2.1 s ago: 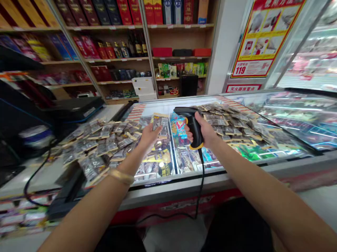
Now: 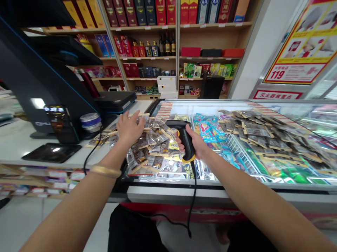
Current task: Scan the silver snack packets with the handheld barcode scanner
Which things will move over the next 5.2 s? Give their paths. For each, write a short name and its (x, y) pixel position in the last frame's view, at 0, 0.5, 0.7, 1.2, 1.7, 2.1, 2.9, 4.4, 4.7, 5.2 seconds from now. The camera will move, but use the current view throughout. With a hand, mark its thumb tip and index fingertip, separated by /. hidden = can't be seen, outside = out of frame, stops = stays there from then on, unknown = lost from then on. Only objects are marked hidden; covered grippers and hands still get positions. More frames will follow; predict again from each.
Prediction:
black and yellow barcode scanner: (185, 139) (253, 135) (286, 142) (298, 146) (275, 142) (231, 142) (225, 141) (301, 151) (298, 152) (288, 148)
silver snack packet: hidden hidden hidden (247, 125) (220, 123) (190, 124) (178, 119) hidden hidden hidden
silver snack packet: hidden hidden hidden hidden hidden hidden hidden hidden (243, 131) (236, 126)
left hand: (143, 118)/(138, 112) (206, 118)/(204, 112) (235, 122)/(233, 116) (249, 129)/(246, 119) (219, 124)/(215, 123) (190, 124)/(190, 121) (185, 121)/(177, 110) (245, 127)/(242, 131) (249, 132)/(241, 138) (229, 124)/(226, 129)
right hand: (185, 124)/(176, 133) (261, 119)/(243, 130) (300, 128)/(275, 137) (317, 132)/(286, 141) (284, 126)/(264, 136) (229, 126)/(218, 137) (226, 125)/(218, 137) (319, 137)/(287, 142) (315, 137)/(281, 141) (302, 134)/(272, 140)

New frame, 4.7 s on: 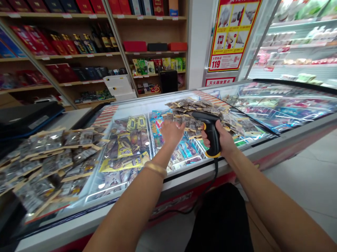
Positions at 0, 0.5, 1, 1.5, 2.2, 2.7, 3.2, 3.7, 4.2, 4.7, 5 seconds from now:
black and yellow barcode scanner: (211, 132) (204, 131) (161, 136) (161, 138) (161, 140) (160, 141) (145, 142) (142, 148) (172, 133) (203, 131) (203, 131)
silver snack packet: (181, 122) (169, 120) (132, 130) (130, 130) (131, 131) (130, 132) (93, 129) (75, 145) hidden hidden hidden
left hand: (185, 122)/(181, 130) (163, 120)/(161, 125) (129, 135)/(125, 135) (134, 136)/(126, 131) (132, 132)/(130, 134) (132, 134)/(131, 134) (90, 133)/(89, 121) (87, 152)/(91, 144) (138, 130)/(142, 127) (178, 123)/(177, 128) (179, 125)/(177, 126)
right hand: (216, 116)/(201, 125) (208, 116)/(195, 127) (157, 121)/(152, 133) (157, 124)/(154, 137) (155, 126)/(153, 139) (155, 127)/(155, 140) (140, 127)/(140, 141) (138, 132)/(137, 147) (171, 118)/(166, 131) (208, 116)/(196, 126) (207, 116)/(196, 127)

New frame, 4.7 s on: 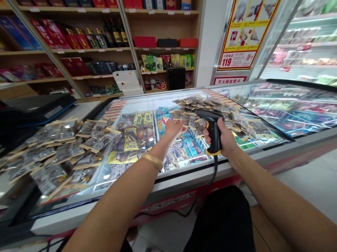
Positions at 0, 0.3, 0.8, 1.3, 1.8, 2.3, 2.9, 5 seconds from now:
black and yellow barcode scanner: (213, 130) (212, 129) (192, 130) (171, 136) (169, 138) (164, 138) (127, 143) (192, 127)
silver snack packet: (178, 118) (179, 117) (151, 119) (136, 121) (137, 122) (114, 127) (82, 133) hidden
left hand: (185, 120)/(184, 125) (186, 123)/(184, 124) (155, 130)/(150, 117) (135, 126)/(133, 121) (136, 126)/(137, 121) unknown
right hand: (219, 114)/(205, 124) (218, 114)/(205, 125) (195, 115)/(187, 128) (167, 121)/(163, 134) (163, 123)/(160, 137) (161, 123)/(158, 136) (121, 127)/(117, 142) (194, 112)/(186, 125)

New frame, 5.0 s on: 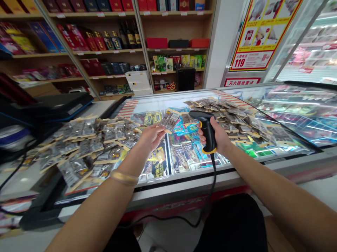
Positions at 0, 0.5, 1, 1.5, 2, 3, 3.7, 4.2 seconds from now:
black and yellow barcode scanner: (207, 130) (186, 138) (186, 139) (173, 135) (140, 141) (210, 127) stops
silver snack packet: (170, 120) (154, 119) (157, 119) (130, 112) (89, 126) hidden hidden hidden
left hand: (165, 128)/(159, 123) (157, 127)/(155, 122) (159, 127)/(158, 122) (131, 118)/(128, 108) (109, 129)/(109, 126) (186, 121)/(186, 116) (188, 125)/(187, 127) (183, 128)/(177, 116)
right hand: (210, 114)/(200, 127) (183, 122)/(178, 136) (183, 122)/(179, 138) (171, 119)/(166, 133) (137, 123)/(132, 138) (215, 111)/(204, 124) (218, 108)/(204, 122) (215, 110)/(204, 124)

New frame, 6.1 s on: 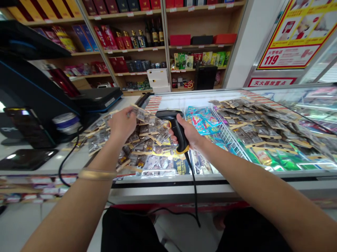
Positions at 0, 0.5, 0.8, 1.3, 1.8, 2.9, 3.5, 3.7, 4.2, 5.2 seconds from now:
black and yellow barcode scanner: (177, 128) (176, 128) (224, 124) (307, 141) (308, 145) (206, 127) (209, 134) (209, 135) (196, 123) (235, 130)
silver snack packet: hidden hidden hidden (244, 130) (241, 130) (173, 115) (170, 118) (171, 118) (148, 102) hidden
left hand: (135, 114)/(135, 109) (140, 115)/(139, 108) (191, 119)/(190, 111) (254, 139)/(236, 124) (251, 144)/(232, 123) (171, 112)/(171, 111) (171, 114)/(171, 113) (172, 114)/(171, 114) (144, 99)/(142, 94) (194, 113)/(190, 104)
right hand: (176, 112)/(168, 125) (177, 111)/(168, 124) (228, 105)/(216, 121) (324, 123)/(292, 132) (326, 129)/(294, 137) (206, 110)/(196, 123) (205, 117)/(199, 131) (204, 118)/(200, 133) (196, 105)/(186, 118) (242, 111)/(227, 125)

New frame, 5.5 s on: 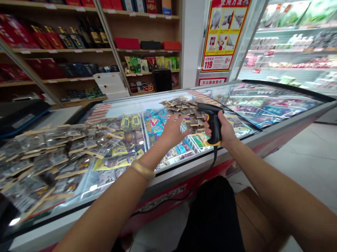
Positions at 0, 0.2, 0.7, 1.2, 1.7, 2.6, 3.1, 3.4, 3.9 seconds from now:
black and yellow barcode scanner: (213, 122) (230, 119) (210, 123) (198, 124) (159, 123) (158, 131) (159, 134) (155, 130) (111, 136)
silver snack packet: hidden hidden (186, 122) (170, 126) (133, 125) (130, 126) (130, 127) (125, 125) (68, 129)
left hand: (188, 130)/(185, 116) (203, 136)/(203, 118) (189, 133)/(190, 122) (172, 132)/(166, 124) (142, 125)/(130, 118) (140, 130)/(133, 118) (139, 131)/(133, 119) (133, 127)/(124, 113) (78, 130)/(60, 124)
right hand: (219, 108)/(208, 119) (236, 107)/(224, 117) (212, 110)/(204, 120) (200, 110)/(192, 121) (158, 107)/(151, 121) (155, 118)/(153, 130) (153, 120)/(151, 133) (152, 115)/(148, 129) (109, 118)/(101, 133)

